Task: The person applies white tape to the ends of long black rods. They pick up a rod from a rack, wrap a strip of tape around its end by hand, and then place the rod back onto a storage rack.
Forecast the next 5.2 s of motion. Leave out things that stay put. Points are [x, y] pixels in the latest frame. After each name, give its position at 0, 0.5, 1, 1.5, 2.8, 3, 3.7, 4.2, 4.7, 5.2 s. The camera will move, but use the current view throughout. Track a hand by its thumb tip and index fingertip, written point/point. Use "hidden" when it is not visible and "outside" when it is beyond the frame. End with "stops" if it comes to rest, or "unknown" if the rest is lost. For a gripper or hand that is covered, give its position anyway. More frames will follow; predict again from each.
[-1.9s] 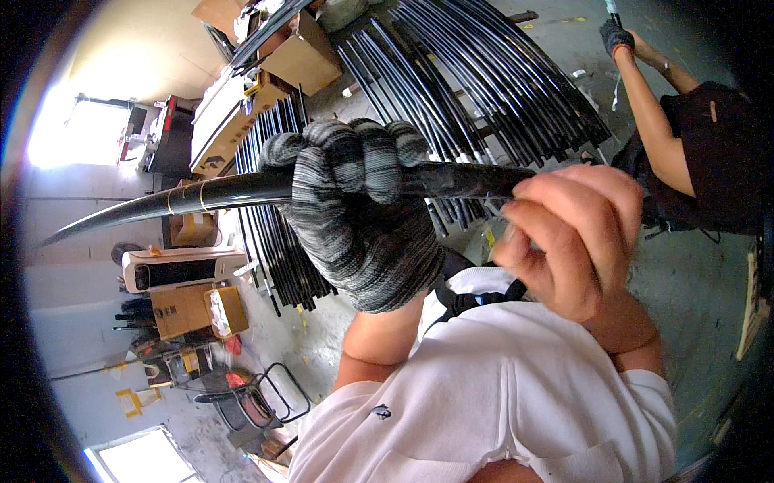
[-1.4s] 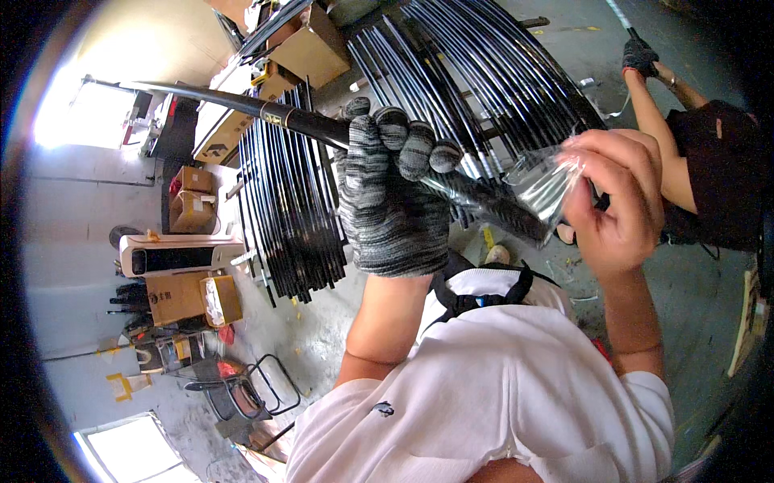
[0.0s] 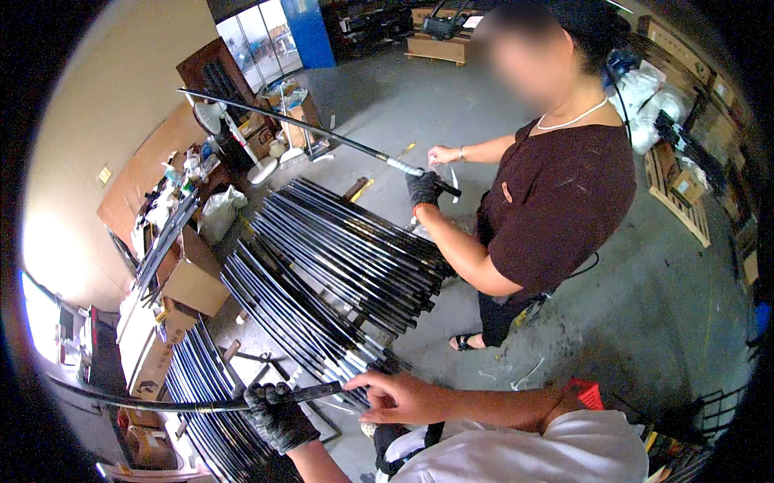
long black rod: [200, 407] [269, 370] [281, 344] [182, 347] [182, 333] [162, 359] [139, 341] [113, 341] [151, 370] [227, 398]
clear plastic film: [333, 389] [304, 396] [274, 402] [242, 407] [261, 371] [257, 370] [248, 371] [416, 398] [488, 395] hidden
left hand: [247, 392]/[248, 391] [240, 372]/[255, 363] [253, 340]/[261, 333] [244, 387]/[230, 369] [236, 370]/[205, 349] [221, 379]/[194, 361] [196, 386]/[190, 377] [198, 372]/[195, 364] [214, 420]/[212, 413] [278, 438]/[274, 439]
right hand: [363, 420]/[350, 391] [362, 387]/[367, 383] [357, 375]/[365, 373] [247, 393]/[249, 390] [282, 345]/[282, 343] [280, 340]/[278, 337] [287, 344]/[296, 330] [352, 358]/[359, 353] [495, 394]/[494, 378] [483, 364]/[492, 365]

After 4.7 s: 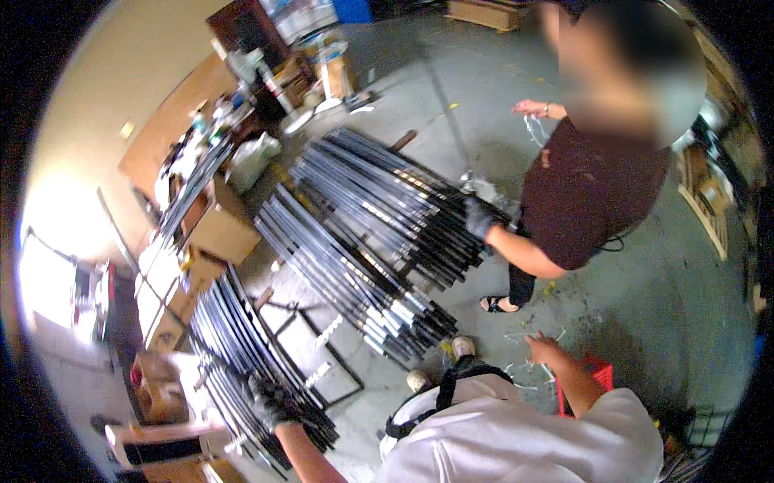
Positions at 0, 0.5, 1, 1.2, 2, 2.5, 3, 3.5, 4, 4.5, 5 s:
long black rod: [181, 326] [266, 352] [277, 373] [270, 369] [269, 363] [258, 353] hidden hidden hidden hidden hidden
left hand: [253, 377]/[251, 369] [323, 394]/[317, 395] [334, 429]/[326, 431] [324, 419]/[316, 422] [315, 421]/[310, 419] [312, 405]/[300, 402] [410, 341]/[404, 339] [411, 332]/[396, 339] [426, 324]/[400, 336] [412, 331]/[404, 333] [400, 337]/[396, 338]
right hand: [530, 357]/[530, 340] [522, 325]/[530, 327] [522, 308]/[524, 311] [517, 317]/[520, 319] [489, 372]/[490, 375] [487, 376]/[489, 378] [539, 352]/[540, 351] [555, 351]/[555, 349] [559, 327]/[558, 330] [569, 331]/[570, 338] [561, 328]/[563, 332]

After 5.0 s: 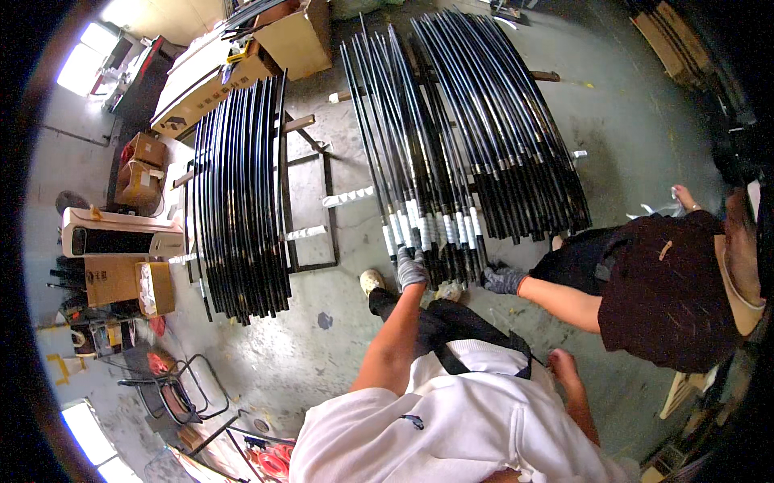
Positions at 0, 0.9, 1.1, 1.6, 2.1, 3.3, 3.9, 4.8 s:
long black rod: [397, 163] [384, 89] [345, 92] [532, 121] [459, 140] [552, 143] [326, 94] [179, 105]
clear plastic film: hidden [519, 302] [545, 326] [579, 281] [546, 276] [563, 253] [591, 330] [623, 367]
white tape strip: [406, 229] [436, 148] [433, 181] [552, 167] [526, 225] [552, 163] [472, 154] hidden
left hand: [415, 247]/[410, 245] [505, 246]/[503, 188] [526, 272]/[526, 172] [332, 202]/[319, 207] [378, 212]/[360, 207] [451, 207]/[449, 194] [522, 174]/[561, 191] [167, 132]/[511, 460]
right hand: [551, 355]/[549, 360] [522, 340]/[504, 319] [564, 356]/[523, 339] [603, 333]/[563, 317] [566, 294]/[545, 297] [577, 295]/[547, 284] [617, 347]/[575, 295] [616, 350]/[649, 333]

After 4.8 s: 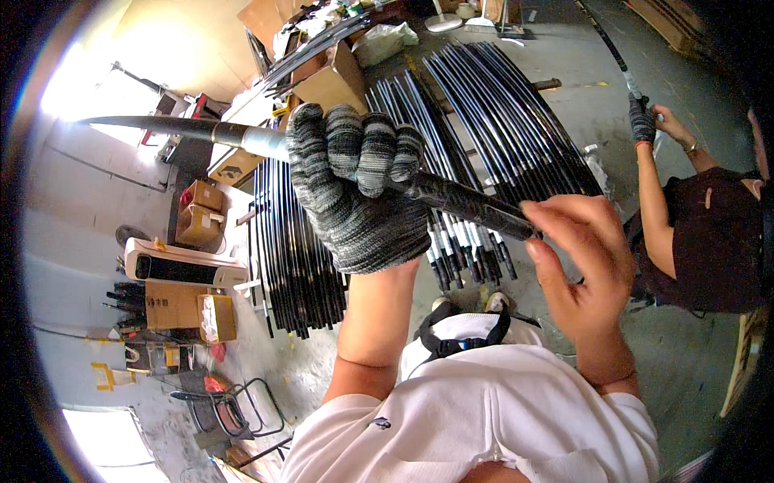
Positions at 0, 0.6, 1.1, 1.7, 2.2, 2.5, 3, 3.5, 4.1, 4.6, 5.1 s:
long black rod: [260, 141] [249, 166] [264, 154] [266, 172] [265, 177] [271, 171] [275, 165] [279, 144] [269, 147] [305, 130] [324, 130]
clear plastic film: [478, 208] [485, 217] [477, 233] [437, 309] [445, 289] [422, 337] [413, 342] [403, 367] hidden hidden hidden
white tape strip: [266, 144] [264, 166] [257, 148] [263, 165] [269, 169] [361, 169] [377, 167] [374, 172] [360, 165] [409, 199] [417, 195]
left hand: [293, 127]/[319, 145] [271, 146]/[309, 171] [254, 171]/[282, 193] [252, 200]/[265, 187] [260, 202]/[270, 187] [284, 185]/[286, 175] [284, 171]/[281, 167] [278, 152]/[276, 155] [226, 174]/[230, 158] [244, 182]/[244, 158] [265, 161]/[252, 140]
right hand: [537, 240]/[540, 207] [513, 240]/[512, 231] [518, 263]/[517, 236] [466, 330]/[458, 326] [482, 282]/[476, 278] [467, 331]/[465, 333] [451, 322]/[460, 317] [447, 358]/[449, 353] [556, 335]/[562, 334] [379, 269]/[366, 245] [340, 234]/[331, 231]

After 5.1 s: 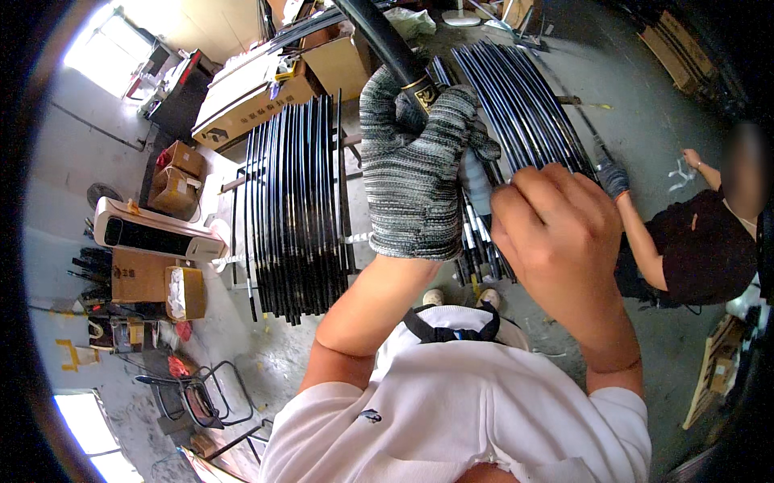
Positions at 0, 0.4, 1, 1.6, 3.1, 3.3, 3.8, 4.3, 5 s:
long black rod: [421, 92] [426, 88] [387, 124] [320, 184] [286, 201] [297, 207] [302, 204] hidden hidden
long black rod: hidden hidden hidden hidden hidden hidden hidden [434, 181] [415, 199]
white tape strip: [476, 184] [481, 169] [432, 165] [491, 183] [544, 283] [541, 327] [526, 306] hidden hidden
white tape strip: hidden hidden hidden hidden hidden hidden hidden [451, 242] [423, 240]
left hand: [461, 100]/[425, 66] [451, 88]/[415, 62] [413, 171]/[395, 150] [301, 247]/[306, 185] [298, 257]/[294, 257] [310, 259]/[305, 260] [308, 263]/[308, 252] [371, 248]/[370, 245] [434, 256]/[430, 255]
right hand: [510, 215]/[516, 210] [477, 207]/[501, 179] [422, 196]/[438, 196] [521, 148]/[531, 152] [511, 294]/[518, 297] [529, 380]/[532, 388] [562, 399]/[563, 406] [538, 362]/[540, 370] [555, 311]/[556, 311]

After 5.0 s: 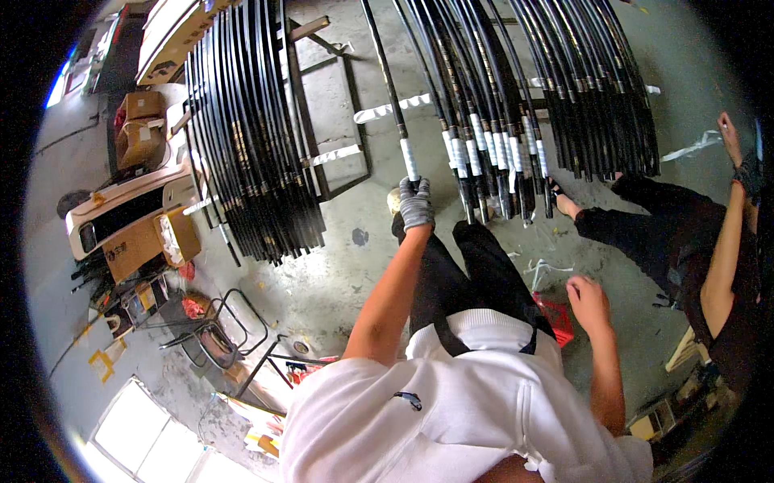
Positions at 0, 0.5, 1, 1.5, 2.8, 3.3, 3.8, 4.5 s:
long black rod: [395, 103] [405, 50] [628, 64] outside [266, 22] [266, 26] [220, 49] [232, 102]
white tape strip: [409, 159] [408, 186] [561, 443] [492, 461] hidden hidden hidden [460, 379]
left hand: [426, 179]/[420, 176] [443, 342]/[466, 276] [480, 441]/[524, 378] [462, 420]/[504, 405] [245, 165]/[245, 146] [204, 96]/[200, 87] [162, 95]/[182, 82] unknown
right hand: [572, 285]/[573, 284] [543, 318]/[522, 267] outside outside unknown

